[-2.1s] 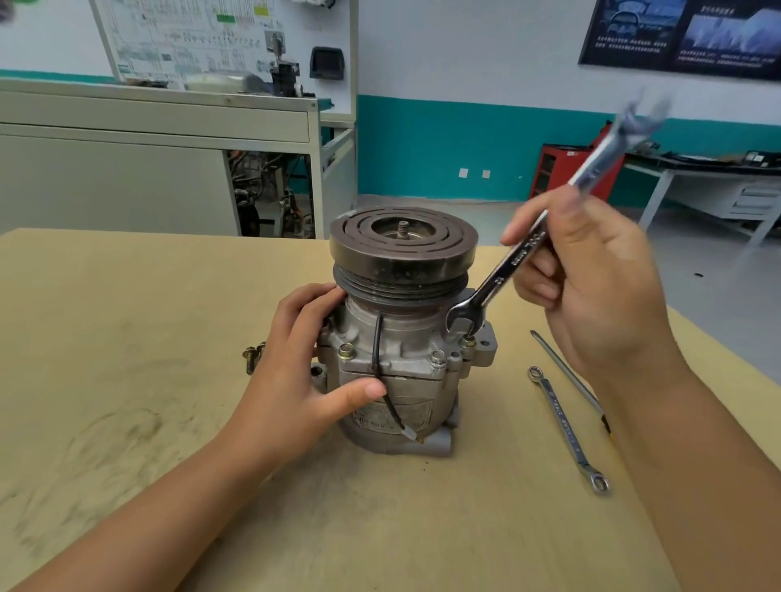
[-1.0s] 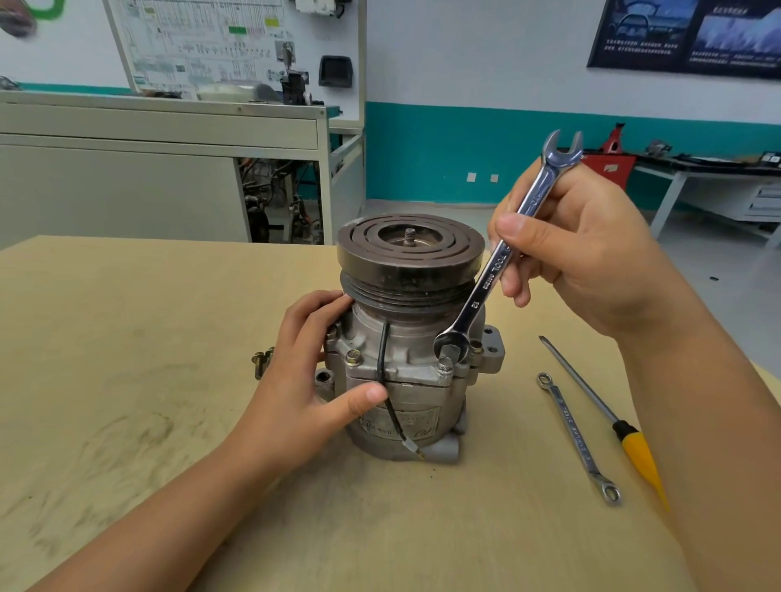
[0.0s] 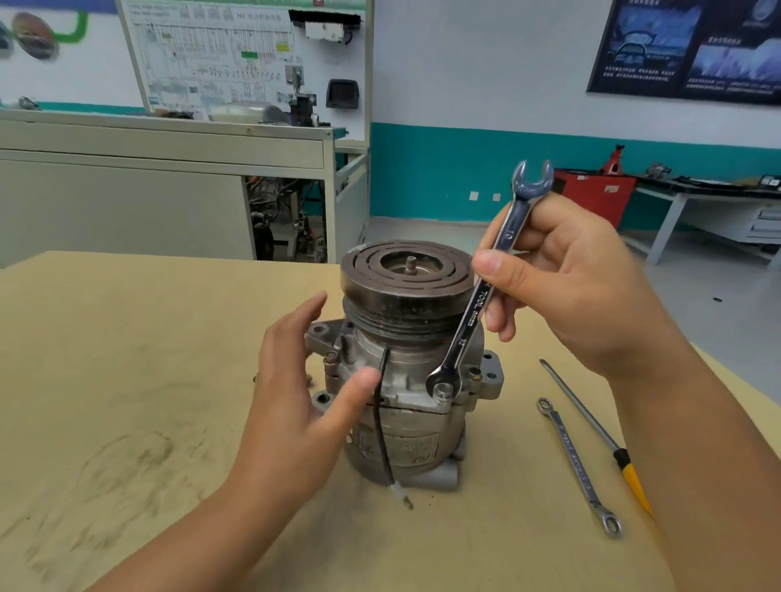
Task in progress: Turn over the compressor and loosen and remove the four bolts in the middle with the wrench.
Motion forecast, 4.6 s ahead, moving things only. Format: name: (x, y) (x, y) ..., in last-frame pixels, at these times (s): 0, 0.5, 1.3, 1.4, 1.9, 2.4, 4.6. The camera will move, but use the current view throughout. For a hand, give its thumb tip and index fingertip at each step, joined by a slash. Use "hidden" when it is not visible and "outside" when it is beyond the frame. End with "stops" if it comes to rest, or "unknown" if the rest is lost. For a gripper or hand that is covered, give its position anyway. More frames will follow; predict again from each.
chrome open-end wrench: (488, 281) (518, 257) (447, 265) (446, 277) (457, 290) (456, 277) (452, 276)
left hand: (381, 380)/(338, 290) (445, 337)/(438, 328) (474, 178)/(457, 148) (469, 208)/(465, 183) (466, 223)/(470, 201) (464, 205)/(481, 172) (487, 214)/(481, 179)
right hand: (481, 257)/(481, 243) (511, 232)/(515, 224) (472, 290)/(418, 279) (479, 269)/(456, 244) (434, 259)/(443, 225) (438, 241)/(455, 216) (424, 266)/(407, 258)

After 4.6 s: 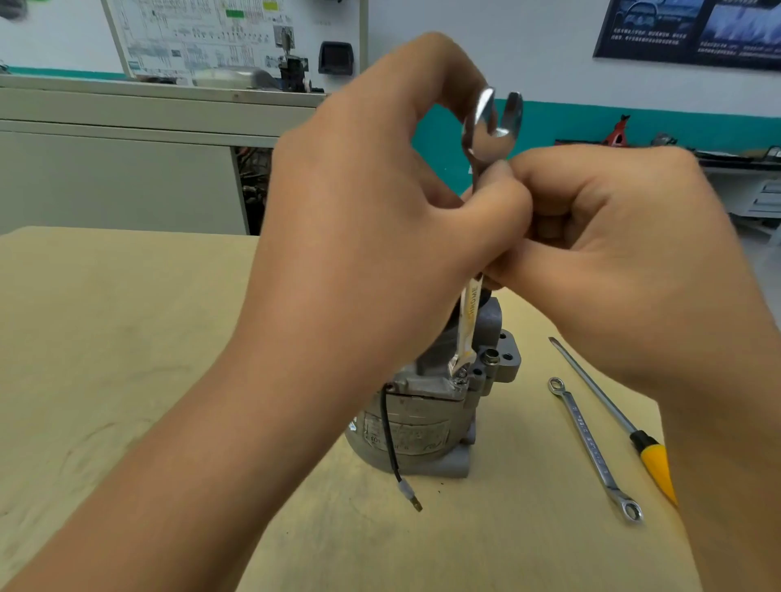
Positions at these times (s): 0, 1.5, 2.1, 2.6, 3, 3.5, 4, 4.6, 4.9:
chrome open-end wrench: (478, 244) (509, 247) (496, 241) (500, 242) (497, 245) (484, 241) (483, 241) stops
left hand: (525, 166)/(520, 117) (571, 145)/(572, 55) (513, 159)/(568, 52) (522, 127)/(571, 9) (524, 145)/(576, 49) (517, 160)/(541, 83) (512, 164)/(526, 82) (525, 153)/(476, 126) (533, 162)/(492, 125)
right hand: (445, 232)/(423, 222) (494, 201)/(462, 241) (492, 182)/(462, 237) (458, 218)/(461, 244) (461, 221)/(474, 244) (457, 213)/(459, 215) (460, 203)/(440, 202) (427, 207)/(432, 215) (440, 223)/(436, 217)

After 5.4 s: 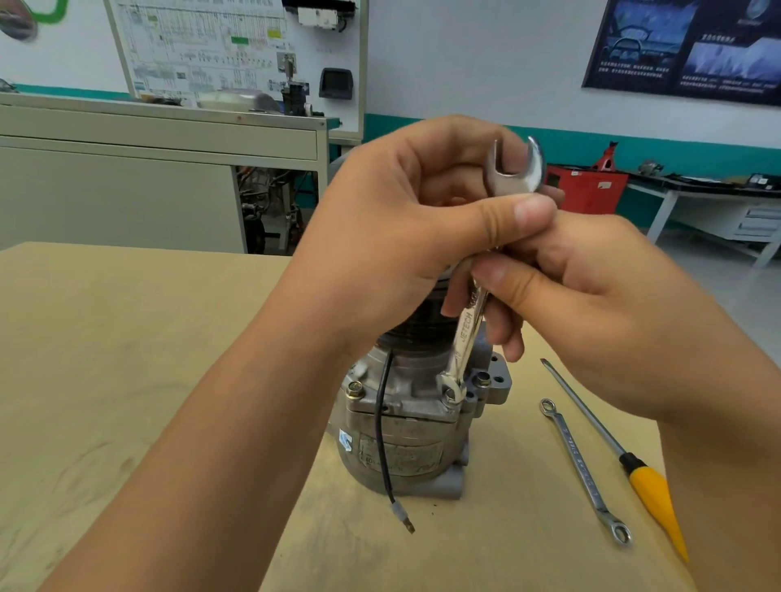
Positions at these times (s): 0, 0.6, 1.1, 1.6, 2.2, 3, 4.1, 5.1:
chrome open-end wrench: (481, 281) (491, 278) (479, 269) (478, 269) (471, 273) (468, 278) (474, 266) (438, 274)
left hand: (541, 213)/(535, 173) (538, 184)/(554, 156) (494, 146)/(552, 115) (517, 168)/(537, 124) (538, 191)/(540, 143) (527, 187)/(541, 129) (508, 186)/(504, 163) (460, 206)/(453, 164)
right hand: (463, 255)/(449, 298) (479, 235)/(459, 255) (433, 233)/(441, 264) (448, 247)/(453, 264) (441, 256)/(459, 300) (432, 281)/(458, 309) (446, 273)/(466, 303) (394, 275)/(434, 308)

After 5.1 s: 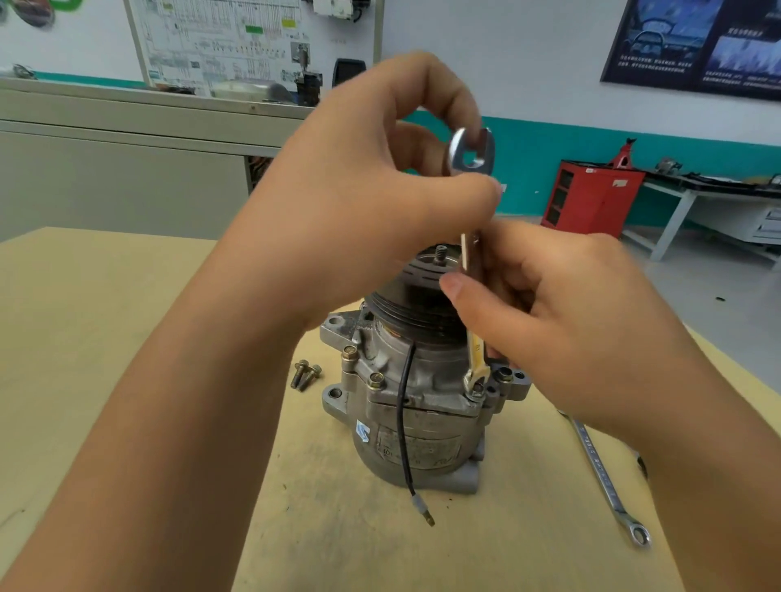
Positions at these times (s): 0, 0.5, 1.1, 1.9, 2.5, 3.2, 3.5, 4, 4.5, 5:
chrome open-end wrench: (472, 266) (538, 278) (518, 268) (518, 263) (481, 265) (537, 283) (532, 272) (520, 269) (509, 262) (519, 269)
left hand: (499, 196)/(494, 153) (601, 217)/(595, 172) (543, 196)/(566, 99) (516, 174)/(572, 120) (507, 164)/(496, 149) (629, 193)/(656, 174) (596, 156)/(622, 142) (580, 137)/(619, 125) (579, 135)/(544, 136) (544, 170)/(587, 153)
right hand: (426, 265)/(464, 301) (504, 277)/(506, 313) (486, 257)/(483, 238) (473, 242)/(499, 245) (445, 254)/(463, 272) (505, 256)/(483, 277) (522, 236)/(504, 246) (497, 227)/(493, 260) (481, 246)/(473, 242) (500, 237)/(472, 275)

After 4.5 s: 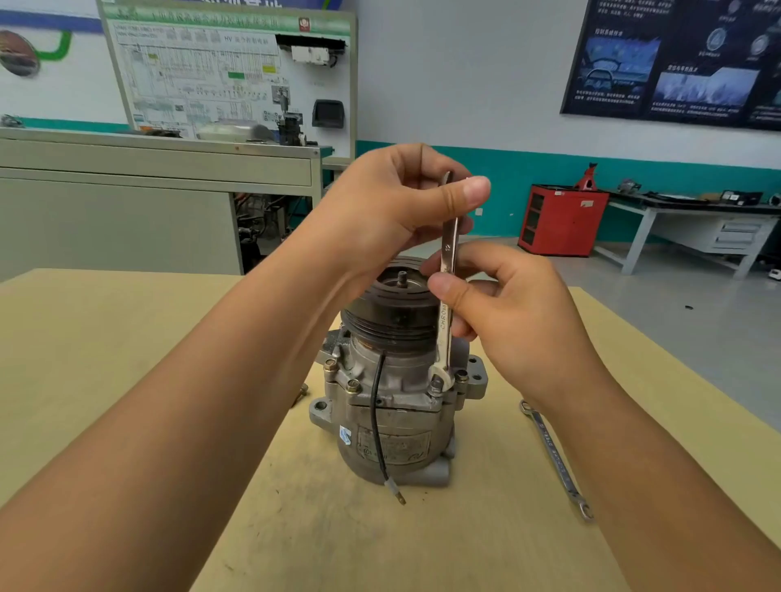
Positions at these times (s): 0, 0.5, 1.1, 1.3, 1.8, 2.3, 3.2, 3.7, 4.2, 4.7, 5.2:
chrome open-end wrench: (448, 283) (453, 288) (459, 287) (454, 285) (447, 284) (461, 288) (459, 286) (443, 285) (458, 288) (471, 291) (462, 283)
left hand: (483, 192)/(463, 191) (463, 216)/(490, 204) (485, 205)/(516, 186) (489, 207)/(484, 198) (448, 188)/(481, 171) (459, 204)/(503, 190) (486, 208)/(509, 192) (486, 208)/(446, 199) (490, 198)/(522, 187) (493, 208)/(536, 192) (482, 208)/(483, 205)
right hand: (429, 272)/(420, 269) (439, 265)/(420, 294) (447, 251)/(431, 275) (437, 259)/(421, 269) (435, 265)/(408, 299) (464, 258)/(434, 275) (456, 262)/(440, 271) (438, 264)/(419, 284) (452, 270)/(426, 305) (475, 257)/(447, 287) (433, 279)/(428, 260)

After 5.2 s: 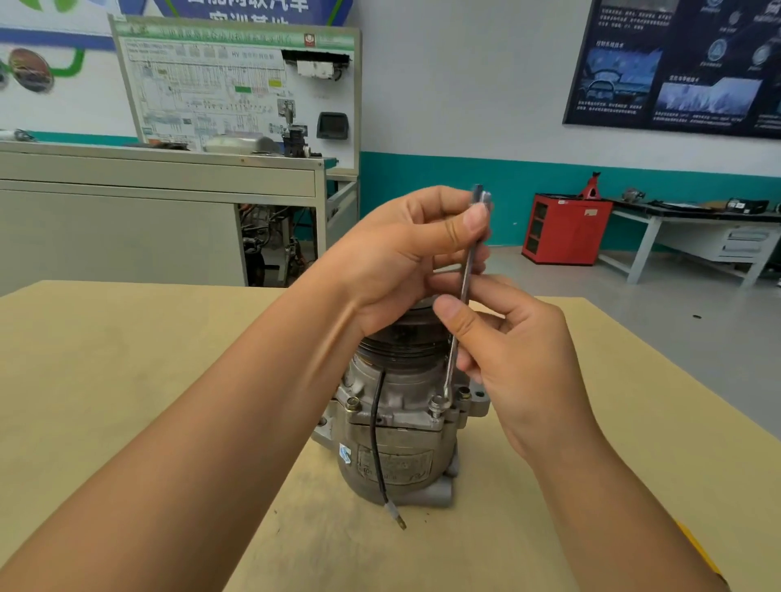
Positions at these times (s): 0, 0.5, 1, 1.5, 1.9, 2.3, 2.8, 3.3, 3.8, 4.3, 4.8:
chrome open-end wrench: (464, 300) (455, 303) (465, 304) (458, 298) (439, 299) (453, 297) (455, 298) (445, 297) (455, 301) (455, 296) (442, 295)
left hand: (483, 225)/(484, 222) (464, 213)/(515, 193) (469, 185)/(521, 196) (487, 214)/(493, 201) (436, 164)/(492, 175) (489, 193)/(487, 202) (462, 184)/(513, 192) (441, 164)/(490, 189) (481, 172)/(503, 207) (464, 201)/(513, 198) (432, 162)/(496, 177)
right hand: (434, 296)/(428, 277) (448, 299)/(425, 302) (458, 294)/(432, 304) (438, 274)/(420, 304) (437, 289)/(415, 296) (436, 284)/(417, 292) (451, 282)/(426, 289) (430, 293)/(418, 284) (444, 292)/(423, 284) (457, 280)/(417, 282) (427, 294)/(408, 298)

